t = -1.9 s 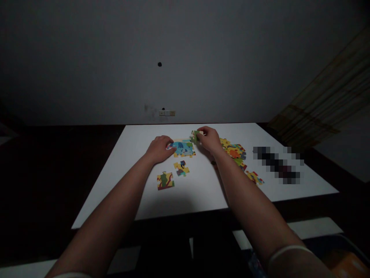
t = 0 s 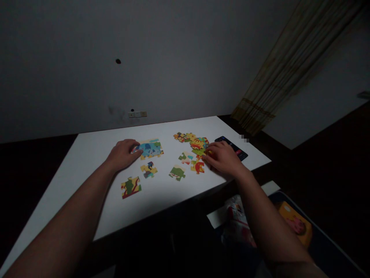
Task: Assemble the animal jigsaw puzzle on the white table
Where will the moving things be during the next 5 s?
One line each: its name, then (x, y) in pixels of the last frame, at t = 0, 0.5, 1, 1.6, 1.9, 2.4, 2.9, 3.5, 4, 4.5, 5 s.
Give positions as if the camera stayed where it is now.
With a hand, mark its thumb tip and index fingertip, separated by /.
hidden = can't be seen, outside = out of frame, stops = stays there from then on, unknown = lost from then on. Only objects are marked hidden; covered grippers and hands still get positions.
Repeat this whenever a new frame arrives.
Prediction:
green treetop puzzle piece: (198, 151) (195, 151) (197, 150) (202, 157) (207, 159) (183, 147) (162, 143) (158, 146) (157, 145) (156, 147) (162, 142)
right hand: (205, 158)/(205, 154) (198, 156)/(200, 158) (202, 155)/(200, 156) (208, 150)/(205, 149) (213, 152)/(209, 152) (188, 141)/(186, 140) (165, 137)/(163, 137) (158, 141)/(161, 141) (158, 140)/(161, 139) (162, 147)/(155, 146) (198, 109)/(188, 106)

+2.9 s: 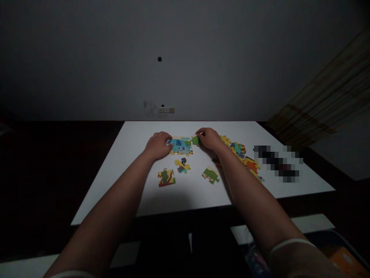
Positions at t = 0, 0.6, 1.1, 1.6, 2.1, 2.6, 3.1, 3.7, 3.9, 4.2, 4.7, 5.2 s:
orange and red puzzle piece: hidden hidden hidden hidden hidden hidden hidden (226, 145) (226, 143) (230, 137) (231, 135) hidden
right hand: (199, 134)/(196, 134) (192, 137)/(195, 138) (193, 136)/(195, 136) (196, 144)/(189, 142) (250, 109)/(237, 105) (225, 143)/(222, 133) unknown

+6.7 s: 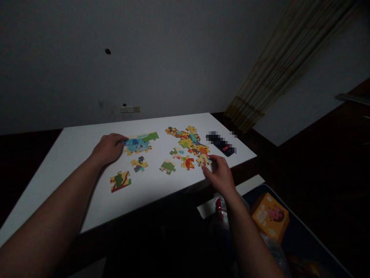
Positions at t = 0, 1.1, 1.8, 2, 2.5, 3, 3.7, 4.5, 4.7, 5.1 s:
yellow and lime puzzle piece: (186, 143) (186, 143) (186, 143) (186, 143) (186, 143) (186, 143) (185, 142) (184, 142) (188, 140) (200, 148)
right hand: (206, 166)/(208, 157) (209, 148)/(206, 144) (211, 158)/(207, 157) (212, 157)/(208, 157) (212, 157)/(207, 156) (211, 157)/(207, 156) (186, 145)/(192, 141) (186, 147)/(187, 137) (192, 144)/(190, 141) (208, 154)/(202, 147)

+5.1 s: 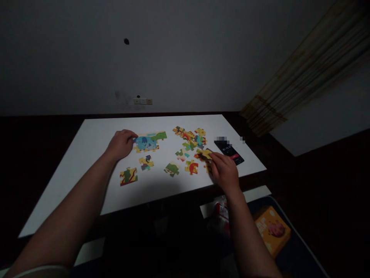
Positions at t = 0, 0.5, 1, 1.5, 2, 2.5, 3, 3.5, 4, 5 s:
yellow and lime puzzle piece: (206, 154) (207, 164) (197, 162) (199, 166) (199, 167) (199, 169) (198, 169) (199, 171) (198, 172) (202, 170)
right hand: (213, 162)/(209, 154) (214, 174)/(209, 165) (198, 170)/(194, 163) (197, 170)/(199, 165) (198, 171)/(198, 165) (203, 174)/(198, 170) (202, 173)/(197, 169) (198, 173)/(195, 166) (198, 173)/(194, 166) (205, 143)/(202, 142)

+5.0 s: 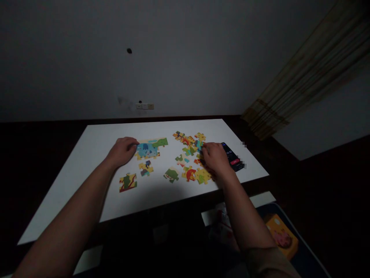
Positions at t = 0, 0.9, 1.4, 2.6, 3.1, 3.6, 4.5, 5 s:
orange and red puzzle piece: hidden (198, 133) (189, 132) stops
teal and yellow puzzle piece: (200, 145) hidden hidden (201, 149) (203, 149) (217, 140) (210, 147) hidden
right hand: (205, 148)/(202, 148) (196, 136)/(197, 130) (190, 133)/(189, 133) (210, 139)/(209, 139) (204, 154)/(205, 150) (223, 140)/(222, 137) (212, 145)/(211, 145) (216, 179)/(216, 170)

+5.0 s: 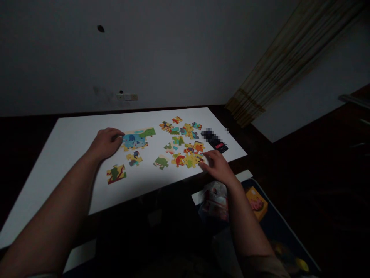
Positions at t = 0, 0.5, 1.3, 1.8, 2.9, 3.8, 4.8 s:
yellow and dark blue puzzle piece: (135, 158) (135, 158) (135, 158) (135, 158) (135, 158) (133, 160) (141, 172)
yellow and lime puzzle piece: (191, 161) (191, 161) (190, 164) (187, 167) hidden (181, 173) (181, 173)
left hand: (123, 138)/(124, 136) (122, 138)/(123, 136) (123, 138)/(124, 136) (122, 139)/(124, 137) (119, 140)/(124, 138) (119, 140)/(124, 137) (115, 177)/(124, 168)
right hand: (203, 162)/(202, 154) (208, 162)/(205, 160) (193, 171)/(194, 169) (191, 173)/(185, 165) (159, 184)/(155, 177) (132, 179)/(125, 168) (144, 182)/(137, 174)

